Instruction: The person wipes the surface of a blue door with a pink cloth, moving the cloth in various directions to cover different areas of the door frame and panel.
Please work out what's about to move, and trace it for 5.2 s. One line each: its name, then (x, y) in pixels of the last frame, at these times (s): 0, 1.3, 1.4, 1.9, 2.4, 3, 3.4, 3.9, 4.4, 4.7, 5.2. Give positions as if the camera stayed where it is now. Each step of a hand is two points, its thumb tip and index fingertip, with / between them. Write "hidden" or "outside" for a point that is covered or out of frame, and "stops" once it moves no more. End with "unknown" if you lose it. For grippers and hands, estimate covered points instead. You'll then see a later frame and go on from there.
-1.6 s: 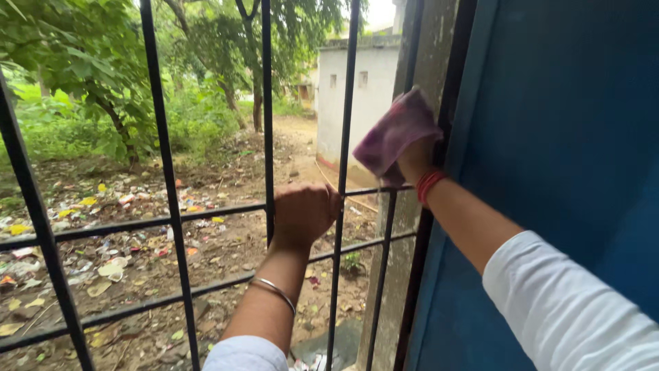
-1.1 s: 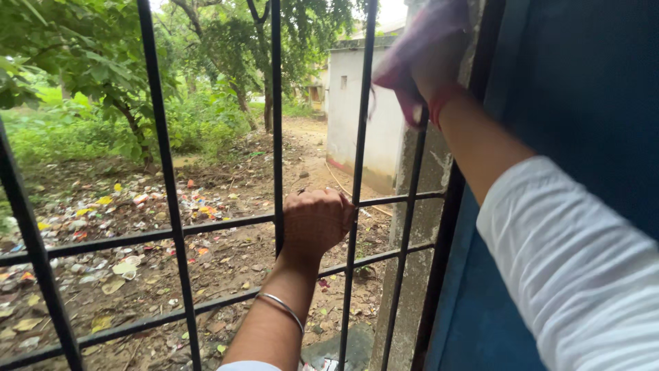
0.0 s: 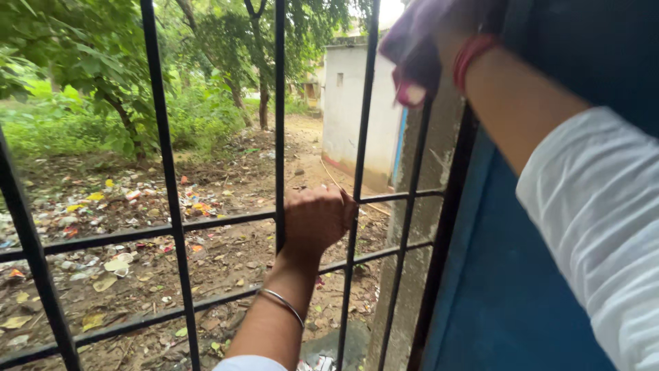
pink cloth: hidden (410, 131) (411, 133) (411, 137) (423, 114) (325, 26) (326, 70) (347, 140) (326, 67) (345, 135) (433, 123)
left hand: (343, 191)/(328, 206) (346, 188)/(329, 203) (345, 186)/(328, 203) (338, 183)/(324, 210) (340, 183)/(325, 207) (343, 186)/(326, 208) (347, 182)/(328, 199) (345, 195)/(333, 191) (350, 189)/(334, 205) (346, 192)/(335, 196) (350, 189)/(331, 203)

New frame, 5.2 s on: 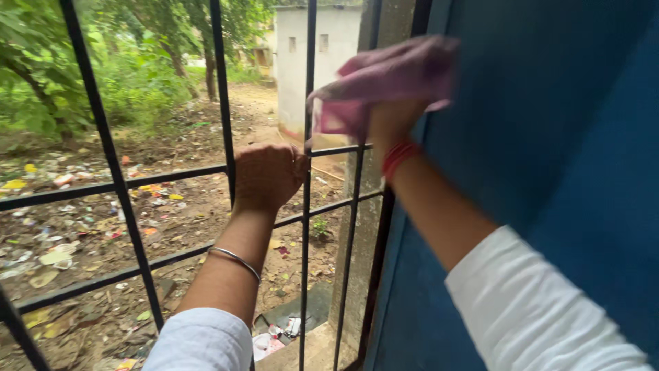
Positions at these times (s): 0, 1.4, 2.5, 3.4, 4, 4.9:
pink cloth: (383, 86) hidden (467, 284) (533, 188) (516, 251) (542, 267)
left hand: (308, 150)/(291, 165) (315, 155)/(281, 178) unknown

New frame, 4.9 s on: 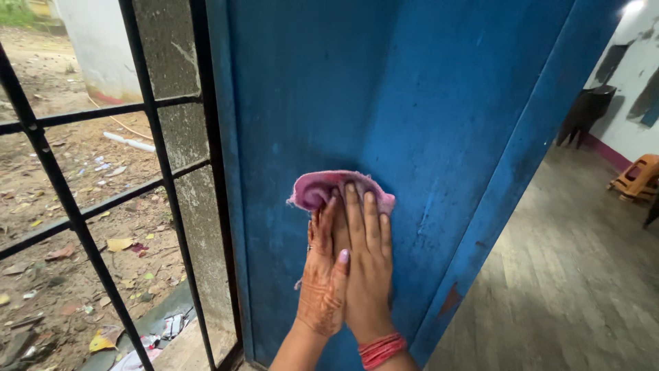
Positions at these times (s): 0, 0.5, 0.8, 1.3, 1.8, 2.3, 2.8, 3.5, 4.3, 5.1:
pink cloth: (342, 211) (335, 176) (335, 186) (314, 177) (305, 177) (303, 177) (370, 203) (290, 185) (366, 185) (285, 141)
left hand: (358, 252)/(332, 201) (346, 216)/(334, 165) (356, 187)/(321, 146) (355, 182)/(315, 132) (348, 182)/(324, 132) (346, 187)/(322, 133) (401, 232)/(403, 181) (338, 190)/(330, 141) (388, 190)/(394, 137) (340, 152)/(317, 96)
right hand: (330, 238)/(336, 195) (344, 219)/(337, 179) (442, 176)/(462, 136) (434, 161)/(508, 133) (474, 158)/(549, 157) (478, 168)/(532, 149) (477, 170)/(524, 156) (470, 172)/(515, 156) (469, 173)/(512, 155) (467, 171)/(503, 161)

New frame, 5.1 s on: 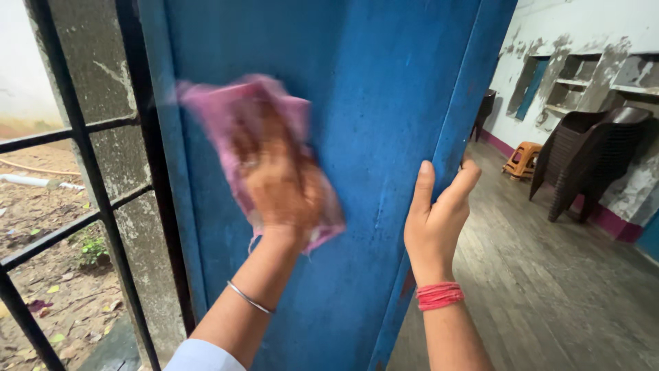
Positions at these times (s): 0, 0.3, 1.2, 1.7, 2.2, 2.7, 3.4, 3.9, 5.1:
pink cloth: (265, 157) (295, 158) (276, 141) (284, 144) (325, 155) (340, 165) (262, 153) (244, 167) (261, 169)
left hand: (316, 162)/(291, 113) (341, 170)/(332, 116) (330, 163)/(321, 104) (329, 153)/(318, 110) (349, 162)/(342, 112) (358, 169)/(358, 122) (308, 161)/(301, 130) (289, 170)/(258, 120) (293, 186)/(288, 155)

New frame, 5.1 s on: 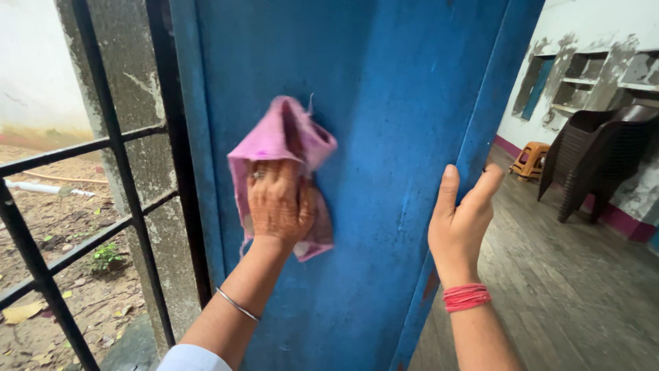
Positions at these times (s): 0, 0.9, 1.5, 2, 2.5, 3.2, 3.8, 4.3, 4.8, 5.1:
pink cloth: (282, 173) (386, 192) (336, 140) (230, 119) (247, 115) (419, 128) (272, 101) (221, 82) outside outside
left hand: (313, 189)/(307, 159) (413, 211)/(425, 185) (361, 147)/(364, 104) (253, 120)/(220, 77) (271, 107)/(247, 51) (450, 147)/(464, 87) (292, 102)/(291, 50) (245, 75)/(210, 3) outside outside
right hand: (452, 168)/(473, 163) (447, 173)/(475, 158) (450, 170)/(471, 160) (451, 169)/(471, 161) (447, 168)/(468, 162) (441, 174)/(471, 154) (445, 170)/(467, 155) (442, 171)/(465, 155) (435, 175)/(461, 158) (434, 171)/(459, 158)

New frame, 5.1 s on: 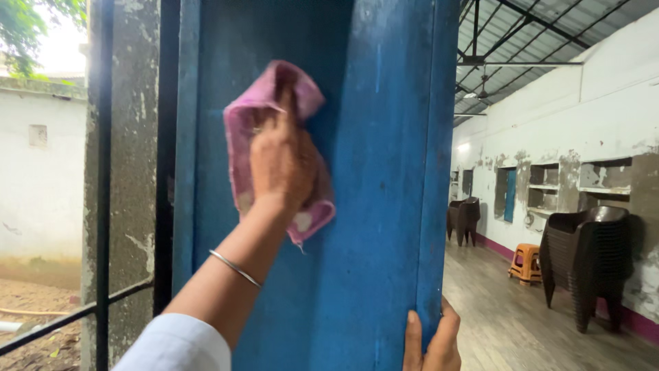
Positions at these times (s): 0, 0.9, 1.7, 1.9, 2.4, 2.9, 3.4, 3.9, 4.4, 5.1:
pink cloth: (278, 147) (267, 137) (350, 92) (385, 78) (269, 55) (245, 64) (399, 41) (294, 19) (250, 28) (371, 37)
left hand: (295, 132)/(280, 79) (293, 127)/(284, 84) (377, 65)/(368, 12) (429, 63)/(427, 5) (296, 52)/outside (260, 46)/(245, 1) (430, 38)/outside (333, 21)/outside (289, 24)/outside (396, 29)/outside
right hand: (417, 310)/(437, 294) (430, 61)/(452, 62) (432, 60)/(456, 61) (432, 61)/(455, 64) (432, 67)/(450, 76) (436, 68)/(454, 75) (440, 65)/(458, 66) (432, 71)/(449, 77) stops

